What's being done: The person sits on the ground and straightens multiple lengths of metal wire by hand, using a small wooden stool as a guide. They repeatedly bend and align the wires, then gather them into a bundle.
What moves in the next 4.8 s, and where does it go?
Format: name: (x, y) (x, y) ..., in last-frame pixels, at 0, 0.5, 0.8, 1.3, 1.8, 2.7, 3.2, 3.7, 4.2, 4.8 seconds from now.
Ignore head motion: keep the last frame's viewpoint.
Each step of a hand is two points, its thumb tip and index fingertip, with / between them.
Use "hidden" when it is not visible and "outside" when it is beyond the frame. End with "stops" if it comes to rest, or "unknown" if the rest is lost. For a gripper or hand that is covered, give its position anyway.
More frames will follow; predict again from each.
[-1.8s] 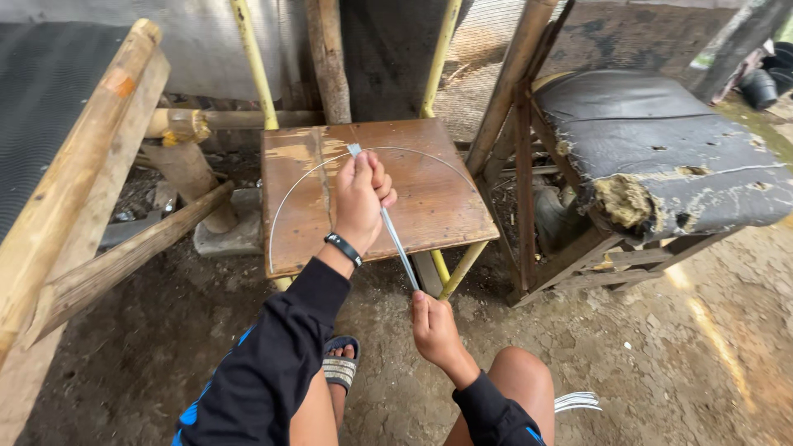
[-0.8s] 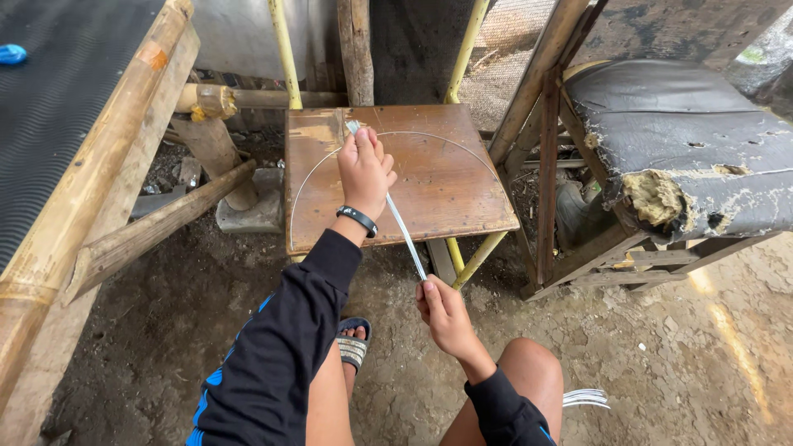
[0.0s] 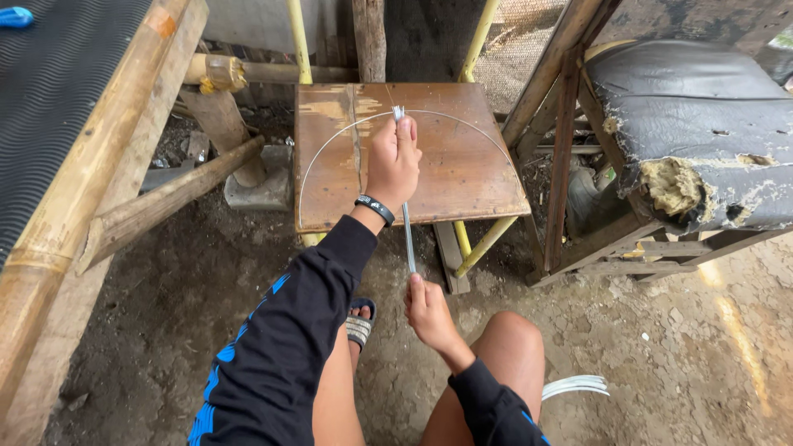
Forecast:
bundle of straightened metal wires: (406, 221) (405, 222) (405, 228) (400, 229) (402, 229) (410, 245) (437, 245) (460, 228) (435, 240) (449, 271)
left hand: (404, 122)/(411, 145) (373, 111)/(386, 130) (382, 117)/(392, 137) (395, 130)/(403, 151) (380, 127)/(389, 147) (391, 142)/(397, 159) (427, 143)/(432, 161) (442, 174)/(468, 192) (404, 143)/(418, 166) (428, 158)/(433, 197)
right hand: (414, 277)/(415, 305) (431, 295)/(436, 322) (427, 298)/(433, 328) (417, 300)/(417, 327) (425, 296)/(427, 324) (431, 308)/(433, 337) (458, 324)/(455, 351) (472, 286)/(465, 303) (450, 313)/(447, 341) (461, 342)/(456, 371)

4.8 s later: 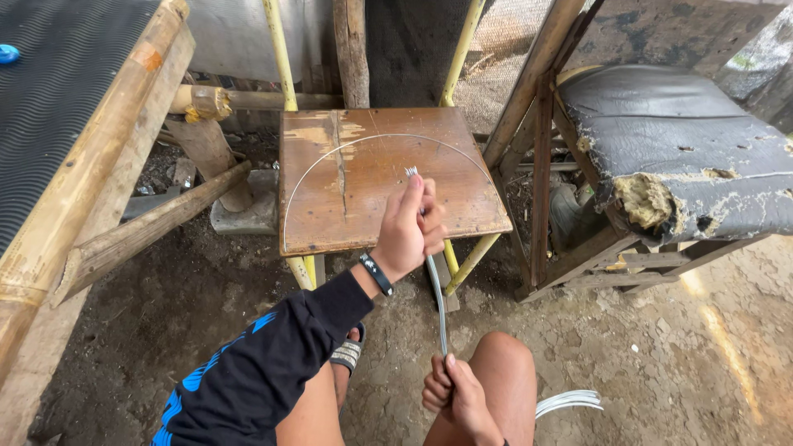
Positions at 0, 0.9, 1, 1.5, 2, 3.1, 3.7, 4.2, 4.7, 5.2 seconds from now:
bundle of straightened metal wires: (436, 282) (388, 247) (388, 246) (435, 248) (481, 295) (488, 296) (482, 297) (481, 297) (476, 297) (474, 297)
left hand: (412, 173)/(418, 210) (328, 141)/(340, 165) (334, 138)/(347, 164) (413, 173)/(439, 185) (456, 214)/(461, 210) (475, 234)/(478, 236) (476, 236)/(461, 235) (474, 232)/(461, 232) stops
right hand: (452, 354)/(448, 383) (447, 299)/(411, 329) (433, 303)/(412, 337) (440, 283)/(432, 297) (484, 326)/(471, 343) (488, 329)/(479, 351) (484, 332)/(475, 353) (483, 332)/(475, 354) (478, 332)/(470, 353) (475, 332)/(469, 353)

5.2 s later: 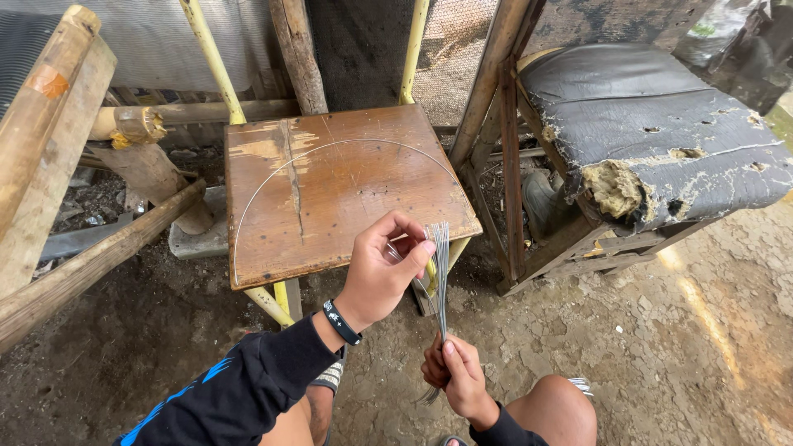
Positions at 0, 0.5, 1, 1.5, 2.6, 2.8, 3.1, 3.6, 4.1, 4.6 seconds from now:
left hand: (431, 247)/(423, 242) (427, 247)/(427, 232) (426, 246)/(428, 230) (427, 247)/(431, 232) (428, 243)/(412, 237) (423, 244)/(414, 224) (413, 239)/(413, 238) (432, 247)/(423, 230) (426, 241)/(420, 231) (422, 239)/(420, 231)

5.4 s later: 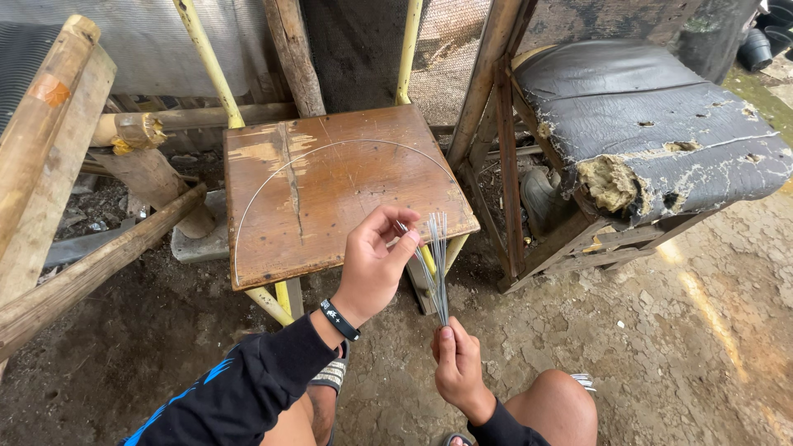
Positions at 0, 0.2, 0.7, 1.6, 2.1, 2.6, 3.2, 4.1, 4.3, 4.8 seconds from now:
left hand: (415, 236)/(417, 223) (413, 234)/(415, 229) (406, 232)/(416, 232) (418, 233)/(417, 227) (418, 234)/(414, 230) (418, 233)/(413, 231) (417, 234)/(409, 226) (406, 232)/(403, 214) (416, 230)/(414, 218) (420, 233)/(424, 232)

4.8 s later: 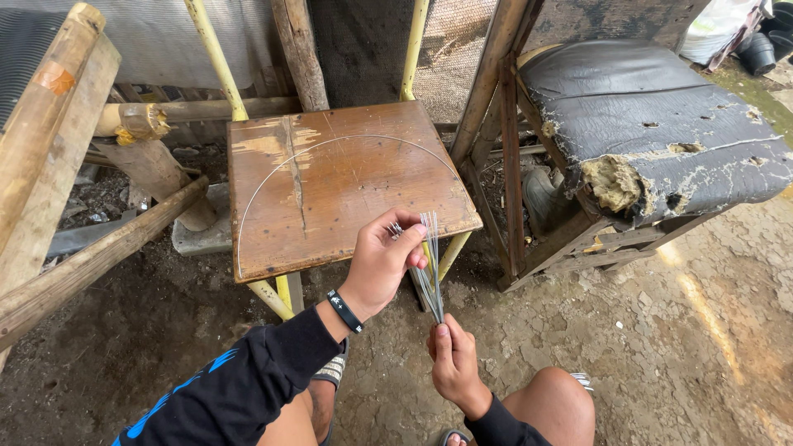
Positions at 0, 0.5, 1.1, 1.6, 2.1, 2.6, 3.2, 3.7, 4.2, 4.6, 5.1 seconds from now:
left hand: (422, 229)/(426, 228) (423, 231)/(426, 227) (427, 235)/(426, 235) (425, 234)/(421, 235) (418, 235)/(416, 235) (423, 234)/(417, 234) (426, 236)/(420, 234) (424, 236)/(419, 234) (422, 235)/(416, 234) (415, 234)/(411, 235) (421, 232)/(417, 230)

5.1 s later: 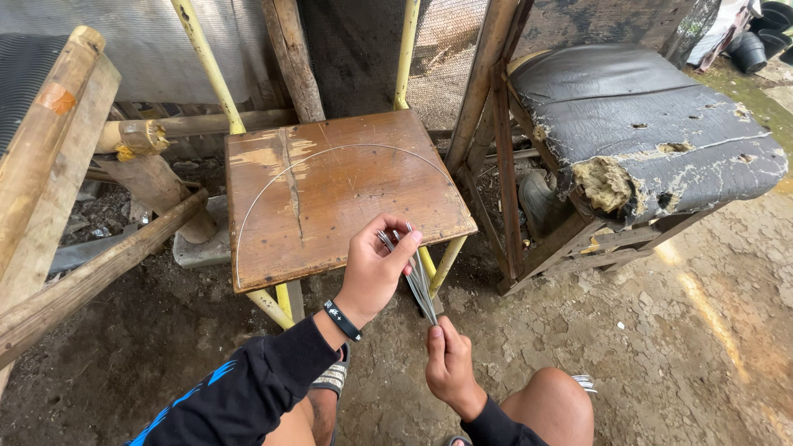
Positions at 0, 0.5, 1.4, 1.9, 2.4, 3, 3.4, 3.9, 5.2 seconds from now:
bundle of straightened metal wires: (426, 305) (428, 305) (429, 307) (440, 335) (439, 337) (438, 336) (449, 314) (578, 302) (566, 357)
bundle of curved metal wires: (584, 382) (584, 382) (584, 382) (584, 382) (584, 382) (584, 382) (584, 382) (584, 382) (561, 393)
left hand: (417, 237)/(413, 235) (421, 242)/(422, 243) (424, 245)/(426, 246) (442, 278)/(444, 275) (441, 279)/(441, 275) (441, 274)/(443, 271) (426, 250)/(416, 194) (581, 302)/(600, 302) (564, 358)/(561, 358)
right hand: (435, 326)/(434, 344) (436, 327)/(433, 344) (436, 329)/(433, 346) (447, 354)/(437, 364) (447, 356)/(438, 367) (447, 355)/(440, 368) (454, 342)/(446, 357) (581, 330)/(562, 358) (558, 407)/(569, 421)

